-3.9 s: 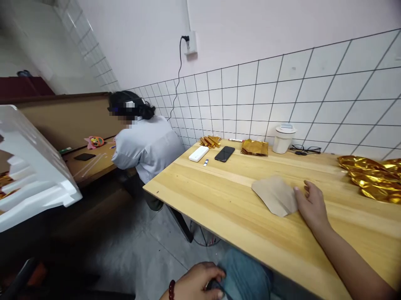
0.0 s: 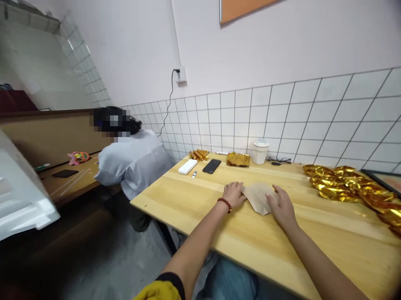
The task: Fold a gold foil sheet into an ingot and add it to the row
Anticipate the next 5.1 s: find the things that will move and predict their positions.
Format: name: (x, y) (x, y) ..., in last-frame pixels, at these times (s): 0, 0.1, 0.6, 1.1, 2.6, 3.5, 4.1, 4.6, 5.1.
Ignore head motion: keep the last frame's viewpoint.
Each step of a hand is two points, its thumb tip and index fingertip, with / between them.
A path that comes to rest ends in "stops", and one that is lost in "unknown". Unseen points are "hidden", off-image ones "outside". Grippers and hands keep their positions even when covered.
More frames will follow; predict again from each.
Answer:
gold foil sheet with tan paper back: (259, 197) (261, 197) (259, 184) (253, 179) (254, 197) (265, 182) (261, 190) (258, 181) (256, 186)
left hand: (246, 198)/(247, 185) (248, 195)/(250, 184) (248, 182)/(248, 182) (245, 179)/(244, 178) (244, 184)/(249, 182) (247, 183)/(251, 180) (247, 183)/(252, 183) (250, 184)/(249, 181) (246, 186)/(245, 180)
right hand: (268, 193)/(271, 185) (272, 190)/(275, 185) (273, 189)/(278, 181) (268, 192)/(274, 182) (263, 197)/(264, 188) (270, 191)/(272, 190) (271, 191)/(272, 187) (282, 186)/(277, 187) (271, 195)/(275, 180)

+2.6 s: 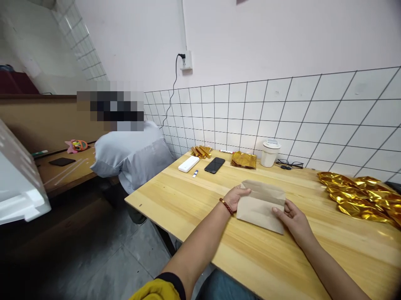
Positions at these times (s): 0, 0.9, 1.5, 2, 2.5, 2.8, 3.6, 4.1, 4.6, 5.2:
gold foil sheet with tan paper back: (261, 206) (275, 190) (270, 199) (267, 188) (264, 193) (262, 197) (256, 224) (260, 244) (261, 256) (262, 258)
left hand: (252, 191)/(257, 188) (256, 191)/(260, 187) (256, 191)/(260, 191) (259, 192)/(256, 187) (253, 194)/(252, 185) (253, 201)/(248, 188) (258, 233)/(251, 215) (260, 259)/(254, 233) (262, 267)/(251, 234) (242, 279)/(253, 262)
right hand: (274, 208)/(273, 197) (282, 202)/(283, 200) (284, 202)/(284, 197) (297, 198)/(289, 198) (283, 207)/(288, 190) (279, 210)/(274, 203) (261, 230)/(261, 217) (265, 257)/(266, 237) (263, 297)/(268, 252) outside/(267, 264)

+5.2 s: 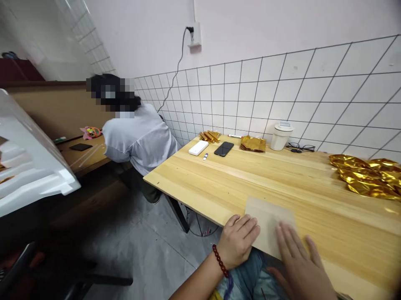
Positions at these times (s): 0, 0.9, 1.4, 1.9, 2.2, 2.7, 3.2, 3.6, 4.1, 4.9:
left hand: (251, 241)/(261, 229) (265, 217)/(264, 201) (267, 221)/(262, 203) (266, 221)/(263, 204) (262, 222)/(259, 203) (261, 223)/(259, 203) (259, 222)/(248, 196) (258, 248)/(262, 218) (258, 243)/(262, 219) (256, 250)/(264, 229)
right hand: (270, 258)/(274, 229) (248, 244)/(259, 210) (276, 269)/(284, 228) (248, 249)/(263, 210) (270, 262)/(278, 223) (247, 247)/(261, 210) (270, 269)/(283, 226) (249, 259)/(258, 219) (289, 263)/(283, 233) (255, 257)/(261, 228)

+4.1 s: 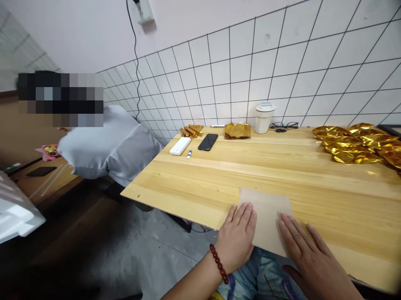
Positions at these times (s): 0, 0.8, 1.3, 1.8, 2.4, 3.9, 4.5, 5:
gold foil sheet with tan paper back: (266, 220) (266, 221) (264, 219) (262, 211) (260, 212) (263, 221) (260, 216) (260, 217)
left hand: (256, 240)/(257, 213) (255, 247)/(259, 223) (250, 245)/(254, 224) (247, 237)/(249, 211) (246, 240)/(250, 215) (249, 249)/(252, 217) (254, 242)/(251, 208) (252, 244)/(251, 214)
right hand: (289, 253)/(279, 225) (255, 254)/(257, 222) (267, 263)/(277, 228) (246, 238)/(247, 209) (285, 255)/(283, 224) (260, 260)/(265, 225) (280, 253)/(281, 224) (257, 244)/(252, 217)

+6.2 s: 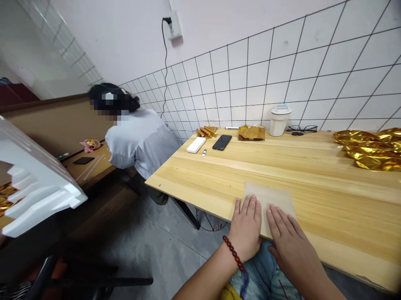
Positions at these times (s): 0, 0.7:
left hand: (263, 233)/(260, 203) (231, 253)/(235, 231)
right hand: (270, 237)/(266, 212) (282, 246)/(269, 219)

